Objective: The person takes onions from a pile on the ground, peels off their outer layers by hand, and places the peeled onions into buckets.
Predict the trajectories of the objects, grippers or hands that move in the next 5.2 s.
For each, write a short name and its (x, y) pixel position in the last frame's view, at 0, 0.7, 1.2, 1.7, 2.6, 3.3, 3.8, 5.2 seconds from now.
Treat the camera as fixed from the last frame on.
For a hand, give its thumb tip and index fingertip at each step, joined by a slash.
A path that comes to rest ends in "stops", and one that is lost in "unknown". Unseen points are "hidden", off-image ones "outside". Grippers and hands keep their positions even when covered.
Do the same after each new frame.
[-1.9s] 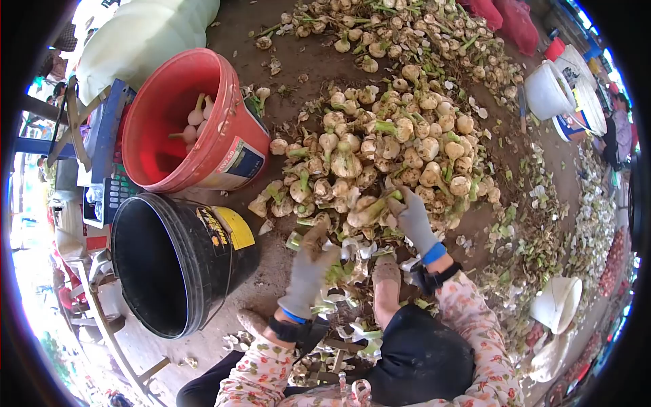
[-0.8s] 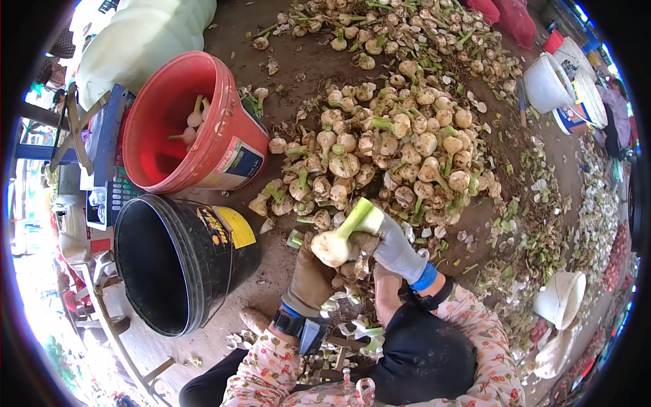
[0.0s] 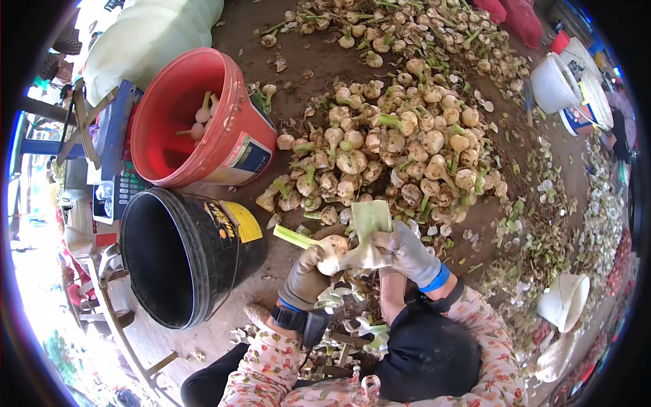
onion with long green stalk: (330, 252) (310, 242) (326, 258) (316, 258) (139, 128) hidden hidden hidden
onion with green stalk: hidden hidden hidden hidden hidden (344, 236) (351, 247) (337, 255)
left hand: (307, 253)/(339, 238) (281, 231)/(310, 226) (306, 235)/(327, 228) (293, 232)/(313, 230) (148, 189)/(184, 154) (354, 246)/(340, 223) (364, 262)/(351, 231) (343, 278)/(337, 233)
right hand: (374, 233)/(366, 242) (384, 268)/(369, 239) (345, 249)/(332, 216) (349, 252)/(338, 223) (392, 240)/(382, 220) (372, 246)/(368, 214) (365, 238)/(362, 240) (378, 228)/(380, 216)

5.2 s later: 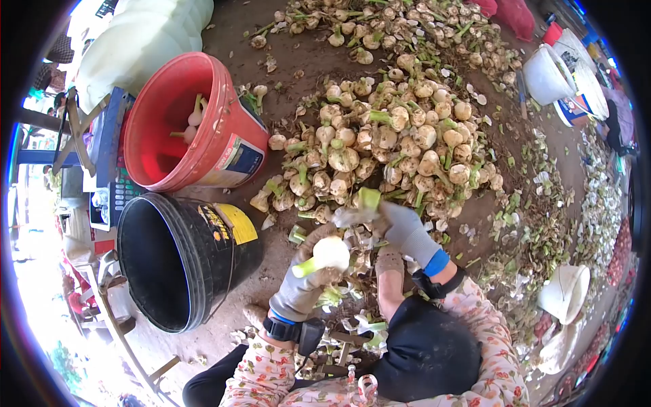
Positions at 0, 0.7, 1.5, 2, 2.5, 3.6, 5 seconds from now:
onion with green stalk: (330, 254) (332, 249) (333, 229) (322, 245) (326, 246) (276, 246) hidden
large onion with short stalk: (343, 159) (343, 159) (343, 159) (343, 159) (343, 159) (343, 159) (320, 242)
left hand: (335, 277)/(329, 232) (341, 268)/(329, 227) (314, 242)/(327, 229) (295, 238)/(317, 228) (309, 243)/(312, 232) (251, 240)/(264, 229) (287, 248)/(319, 229)
right hand: (371, 225)/(374, 213) (362, 237)/(360, 200) (351, 253)/(354, 243) (368, 240)/(357, 212) (354, 238)/(341, 221) (338, 289)/(329, 264) (345, 230)/(340, 213)

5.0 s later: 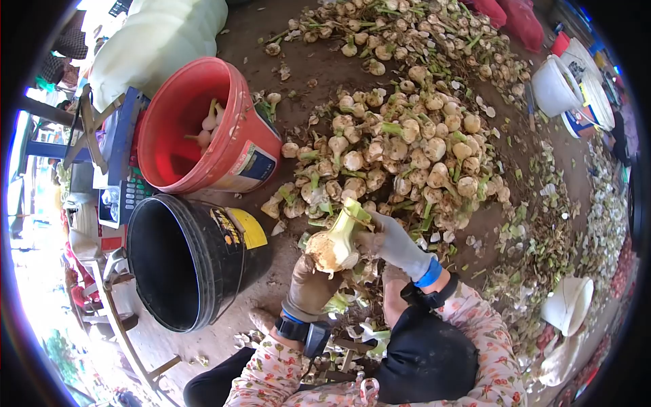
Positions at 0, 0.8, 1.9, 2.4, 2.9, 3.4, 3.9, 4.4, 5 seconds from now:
large onion with short stalk: (331, 249) (336, 244) (318, 257) (223, 197) (201, 147) stops
onion with stubby neck: (271, 208) (271, 208) (271, 208) (271, 208) (300, 224) (331, 240) (342, 237) (341, 237) (351, 251)
left hand: (299, 254)/(331, 237) (324, 257)/(335, 233) (295, 237)/(326, 233) (184, 206)/(220, 183) (279, 215)/(264, 197) (344, 249)/(323, 225) (359, 248)/(340, 226) (340, 243)/(336, 230) (365, 270)/(344, 235)
right hand: (356, 238)/(351, 222) (389, 254)/(354, 247) (362, 276)/(350, 267) (359, 296)/(352, 283) (365, 282)/(355, 270) (346, 243)/(346, 238) (361, 237)/(359, 234) (359, 245)/(357, 234) (359, 252)/(358, 226)

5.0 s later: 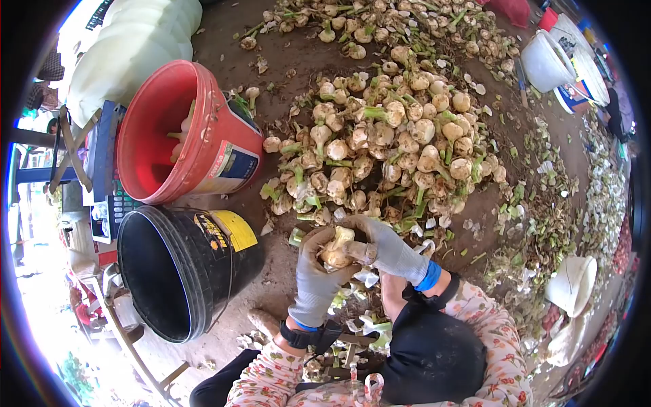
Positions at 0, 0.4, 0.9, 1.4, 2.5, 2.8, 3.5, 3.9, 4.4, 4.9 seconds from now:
onion with stubby neck: (337, 249) (329, 252) (328, 259) (334, 251) (340, 250) (327, 250) (316, 259) (212, 270) hidden hidden
small onion with thin stalk: hidden hidden hidden hidden hidden hidden hidden hidden (328, 231) (334, 249)
left hand: (355, 267)/(329, 232) (307, 255)/(335, 233) (328, 281)/(329, 241) (338, 271)/(318, 226) (335, 266)/(328, 226) (303, 246)/(324, 229) (330, 274)/(313, 240) (191, 290)/(193, 248) (321, 252)/(303, 223) (343, 261)/(329, 236)
right hand: (345, 250)/(343, 222) (355, 253)/(346, 242) (360, 237)/(355, 232) (351, 252)/(350, 232) (360, 236)/(355, 234) (368, 228)/(364, 225) (343, 245)/(329, 222) (346, 248)/(337, 235) (332, 224)/(327, 221) (339, 239)/(333, 225)

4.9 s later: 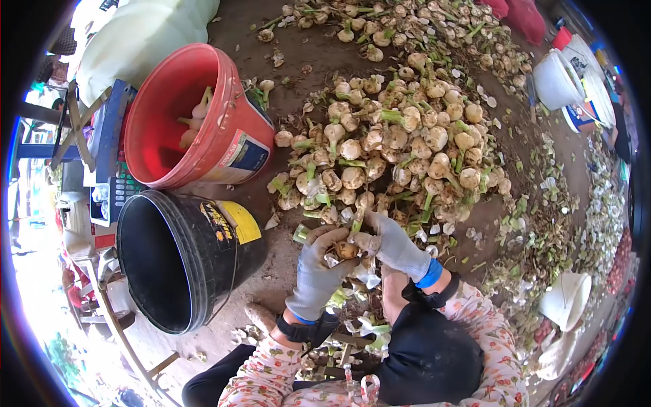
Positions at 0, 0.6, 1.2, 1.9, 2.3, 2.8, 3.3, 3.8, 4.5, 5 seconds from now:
small onion with thin stalk: (347, 247) (347, 247) (346, 246) (340, 250) (331, 255) (150, 291) hidden hidden hidden hidden
onion with short green stalk: (365, 200) (365, 200) (365, 200) (365, 200) (365, 200) (365, 200) (365, 199) (343, 244) (346, 247) (332, 249)
left hand: (354, 260)/(343, 234) (349, 262)/(342, 230) (347, 257)/(344, 229) (341, 257)/(340, 238) (331, 264)/(335, 239) (172, 323)/(168, 234) (325, 243)/(331, 233) (356, 261)/(334, 229) (331, 242)/(341, 239) (342, 252)/(334, 234)
right hand: (353, 237)/(346, 223) (361, 241)/(354, 236) (357, 236)/(351, 235) (362, 241)/(357, 243) (361, 239)/(355, 239) (383, 246)/(380, 238) (373, 213)/(370, 187) (350, 238)/(352, 232) (365, 234)/(361, 224) (357, 254)/(353, 254)

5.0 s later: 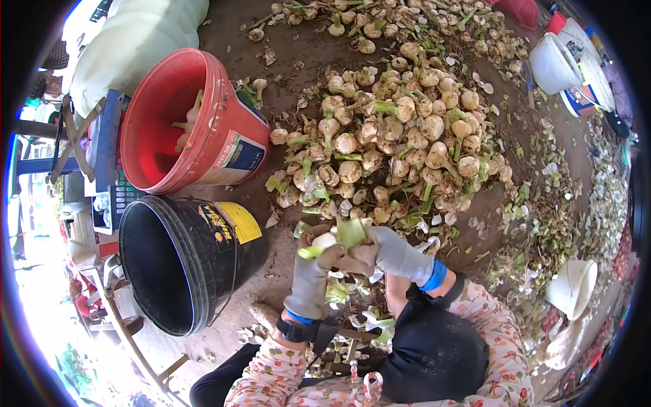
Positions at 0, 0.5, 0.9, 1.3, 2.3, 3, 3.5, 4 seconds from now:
onion with short green stalk: (325, 245) (299, 238) (151, 265) hidden hidden hidden hidden hidden
small onion with green stalk: hidden hidden hidden (366, 223) (341, 247) (336, 249) (324, 234) (336, 240)
left hand: (338, 247)/(331, 230) (283, 234)/(308, 228) (143, 278)/(162, 238) (348, 250)/(337, 224) (318, 236)/(347, 236) (338, 251)/(333, 229) (301, 235)/(315, 225) (320, 241)/(325, 231)
right hand: (354, 249)/(351, 249) (395, 244)/(378, 236) (386, 262)/(385, 255) (379, 220)/(378, 211) (357, 241)/(349, 228) (362, 238)/(356, 231) (401, 226)/(377, 225) (351, 235)/(338, 211)

